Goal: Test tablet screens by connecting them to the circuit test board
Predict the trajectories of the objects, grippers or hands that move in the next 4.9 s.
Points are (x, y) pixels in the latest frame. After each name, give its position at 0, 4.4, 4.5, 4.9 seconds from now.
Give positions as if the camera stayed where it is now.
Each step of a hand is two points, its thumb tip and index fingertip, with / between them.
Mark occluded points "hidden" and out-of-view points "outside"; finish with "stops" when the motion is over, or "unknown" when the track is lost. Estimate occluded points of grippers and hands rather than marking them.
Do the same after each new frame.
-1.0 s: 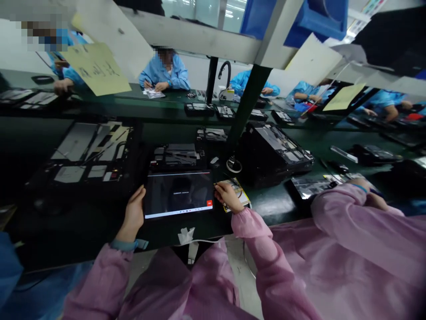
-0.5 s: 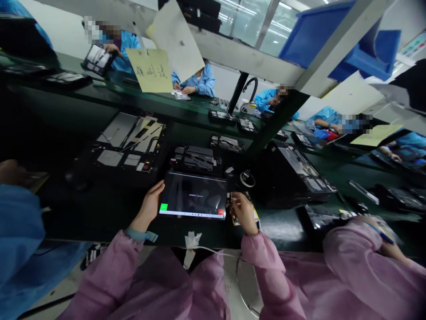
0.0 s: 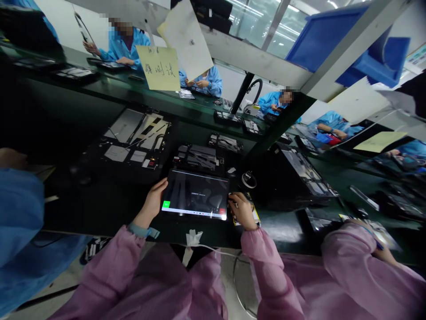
left hand: (168, 181)/(168, 177) (163, 188)/(164, 186) unknown

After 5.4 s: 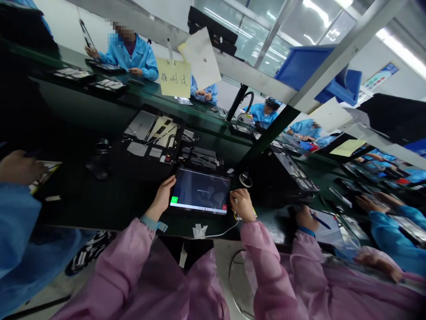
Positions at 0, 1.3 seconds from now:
right hand: (231, 196)/(229, 197) (203, 226)/(200, 215)

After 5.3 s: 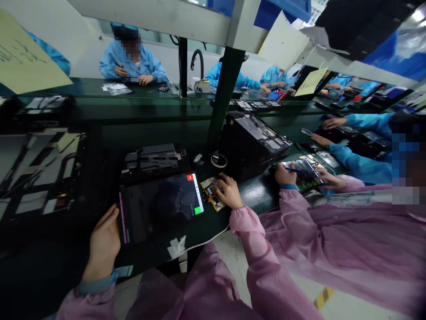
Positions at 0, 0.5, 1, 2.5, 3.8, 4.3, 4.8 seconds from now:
right hand: (216, 187)/(215, 181) (217, 187)/(215, 181) (223, 182)/(218, 178) (216, 195)/(214, 198) (208, 195)/(210, 192) (190, 193)/(188, 186) (188, 196)/(186, 183)

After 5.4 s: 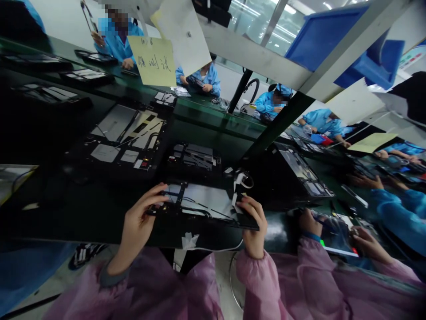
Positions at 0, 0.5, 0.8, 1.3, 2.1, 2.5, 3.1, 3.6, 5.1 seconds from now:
black tablet screen assembly: (198, 203) (181, 201) (182, 201) (198, 194) (208, 130) (204, 137) stops
black tablet screen assembly: (194, 157) (194, 157) (194, 157) (194, 157) (194, 157) (196, 158) (180, 206) (179, 207) (199, 224)
left hand: (158, 205)/(167, 198) (145, 213)/(148, 203) (143, 207)/(144, 199) unknown
right hand: (240, 211)/(235, 203) (206, 221)/(207, 202) (182, 231)/(195, 200) (215, 216)/(207, 195) (216, 146)/(217, 141) (209, 149)/(213, 147) (200, 193)/(203, 188) (201, 210)/(197, 206) (248, 225)/(238, 226)

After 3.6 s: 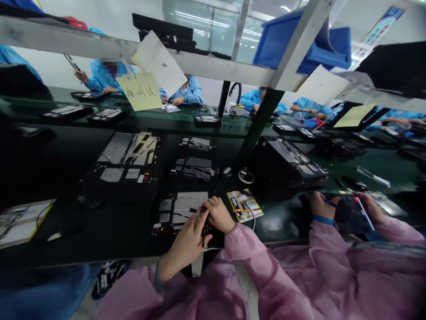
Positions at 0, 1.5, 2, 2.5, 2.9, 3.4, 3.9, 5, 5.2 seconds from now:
black tablet screen assembly: (185, 213) (202, 223) (193, 225) (186, 230) (188, 224) (192, 222) (193, 218) (196, 207) (196, 207)
left hand: (206, 235)/(205, 211) (159, 231)/(168, 223) (172, 204)/(170, 200) unknown
right hand: (206, 212)/(202, 209) (248, 215)/(240, 218) (232, 215)/(227, 208) (223, 219)/(218, 209) (222, 215)/(218, 207) (231, 224)/(223, 210) (223, 210)/(218, 203) (244, 219)/(240, 215) (246, 205)/(238, 204)

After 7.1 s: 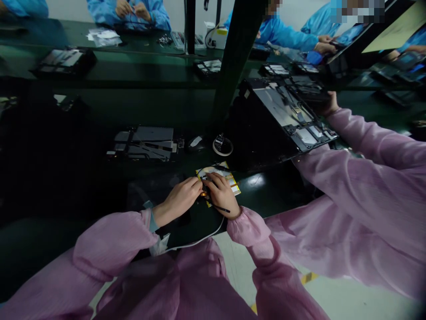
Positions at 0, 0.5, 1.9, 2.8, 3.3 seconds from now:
left hand: (201, 190)/(201, 192) (201, 190)/(202, 191) (207, 207)/(210, 204) (209, 214)/(210, 213) (207, 201)/(207, 204)
right hand: (209, 188)/(202, 181) (210, 196)/(204, 191) (215, 204)/(215, 197) (212, 193)/(209, 193) (211, 198)/(208, 198)

